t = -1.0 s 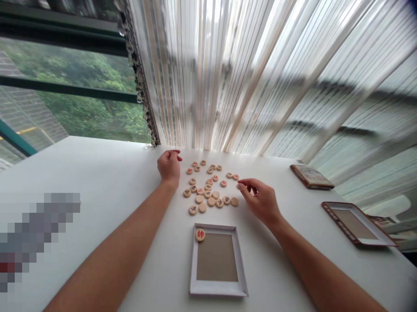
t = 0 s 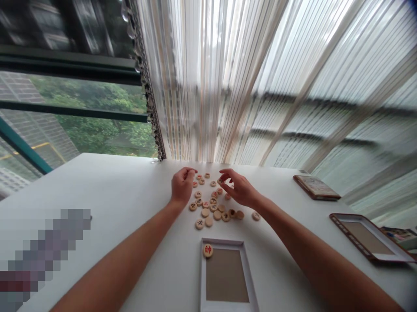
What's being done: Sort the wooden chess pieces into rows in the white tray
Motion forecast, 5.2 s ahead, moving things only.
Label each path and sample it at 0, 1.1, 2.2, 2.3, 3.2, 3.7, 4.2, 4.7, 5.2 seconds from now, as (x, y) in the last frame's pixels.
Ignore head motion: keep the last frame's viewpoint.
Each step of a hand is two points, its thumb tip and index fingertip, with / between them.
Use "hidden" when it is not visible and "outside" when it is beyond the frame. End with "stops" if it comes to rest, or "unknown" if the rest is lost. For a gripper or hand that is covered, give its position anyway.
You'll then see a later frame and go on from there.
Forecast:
wooden chess piece with black character: (220, 180) (224, 214) (223, 215) (224, 215) (223, 216) (224, 216) stops
left hand: (191, 171)/(196, 174) (221, 216)/(225, 212) (223, 216)/(227, 210) (223, 216)/(226, 210) (226, 225)/(225, 211) (227, 225)/(227, 211) stops
right hand: (220, 182)/(217, 174) (225, 217)/(223, 215) (224, 219)/(224, 216) (225, 218)/(224, 216) (223, 225)/(223, 217) (222, 229)/(225, 217) (220, 225)/(223, 219) (225, 214)/(219, 221) (221, 225)/(219, 220)

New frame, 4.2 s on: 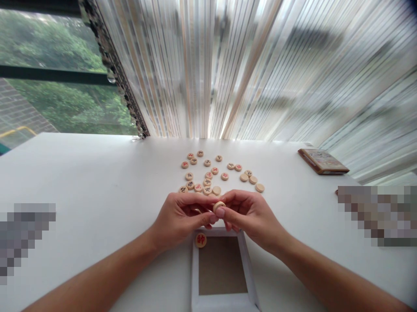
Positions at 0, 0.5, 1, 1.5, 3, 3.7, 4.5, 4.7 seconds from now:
left hand: (221, 218)/(222, 201) (221, 218)/(223, 198) (223, 217)/(223, 199) (224, 221)/(226, 201) (217, 212)/(220, 199) (217, 212)/(221, 198) (215, 206)/(216, 195) (216, 209)/(217, 194)
right hand: (211, 220)/(216, 209) (217, 205)/(211, 211) (212, 219)/(211, 209) (212, 216)/(214, 212) (217, 205)/(206, 201) (213, 222)/(218, 208) (217, 211)/(214, 198) (216, 210)/(215, 196)

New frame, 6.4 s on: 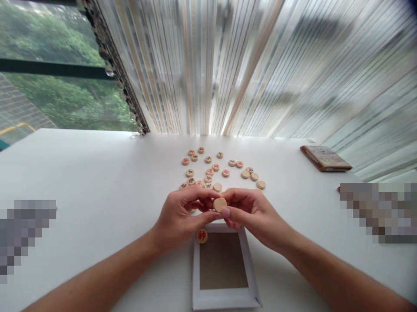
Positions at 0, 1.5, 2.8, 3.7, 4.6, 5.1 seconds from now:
wooden chess piece with black character: (220, 205) (218, 201) (204, 235) (203, 236) (199, 236) (199, 236)
left hand: (223, 216)/(223, 199) (214, 204)/(217, 201) (194, 192)/(205, 189) (194, 191)/(205, 188) (173, 165)/(177, 163) (176, 165)/(179, 167)
right hand: (217, 215)/(215, 208) (223, 204)/(212, 201) (206, 239)/(204, 236) (205, 243)/(201, 234) (243, 172)/(240, 177) (244, 170)/(241, 174)

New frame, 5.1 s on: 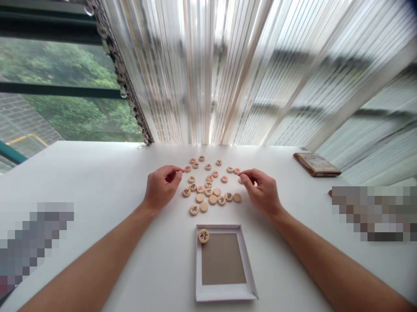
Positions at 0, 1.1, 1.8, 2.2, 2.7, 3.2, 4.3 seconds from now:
wooden chess piece with red character: (215, 174) (212, 169) (211, 202) (210, 205) (211, 206) (211, 206) (214, 210)
left hand: (181, 171)/(183, 172) (191, 160)/(195, 166) (214, 206)/(213, 197) (213, 208)/(215, 202) (213, 210)/(215, 205) (212, 210)/(217, 205) (213, 218)/(219, 211)
right hand: (242, 175)/(239, 179) (216, 175)/(207, 171) (212, 205)/(213, 197) (213, 207)/(212, 201) (212, 211)/(214, 204) (213, 211)/(214, 204) (209, 220)/(216, 212)

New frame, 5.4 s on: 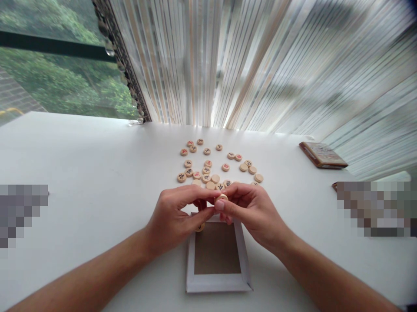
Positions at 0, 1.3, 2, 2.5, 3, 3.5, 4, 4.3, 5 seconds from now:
left hand: (217, 207)/(223, 196) (219, 211)/(221, 197) (214, 202)/(216, 187) (215, 203)/(218, 189) (217, 204)/(217, 187) (214, 202)/(213, 187) (213, 202)/(218, 201) (212, 203)/(218, 205) (211, 206)/(221, 208)
right hand: (212, 212)/(218, 206) (218, 200)/(210, 203) (218, 204)/(215, 184) (216, 204)/(215, 191) (217, 204)/(216, 190) (219, 204)/(218, 195) (220, 202)/(220, 200) (221, 203)/(223, 204) (221, 206)/(221, 202)

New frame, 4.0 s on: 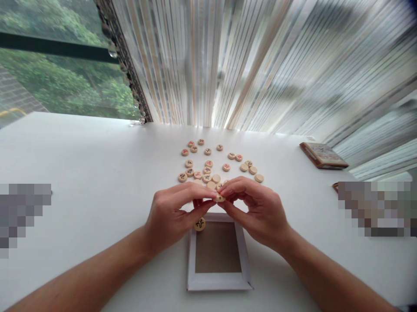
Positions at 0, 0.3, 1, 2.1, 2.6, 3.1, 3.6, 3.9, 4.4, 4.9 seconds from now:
left hand: (213, 202)/(219, 200) (213, 202)/(219, 204) (212, 205)/(222, 207) (218, 201)/(219, 192) (221, 200)/(221, 189) (224, 211)/(225, 192) (226, 213)/(227, 198) (229, 214)/(226, 198) (228, 212)/(226, 197) (224, 214)/(230, 203)
right hand: (220, 201)/(221, 199) (221, 203)/(223, 203) (221, 205)/(222, 201) (220, 209)/(222, 193) (221, 210)/(219, 189) (223, 195)/(220, 206) (220, 204)/(223, 209) (220, 215)/(222, 206) (220, 221)/(222, 207) (218, 207)/(227, 213)

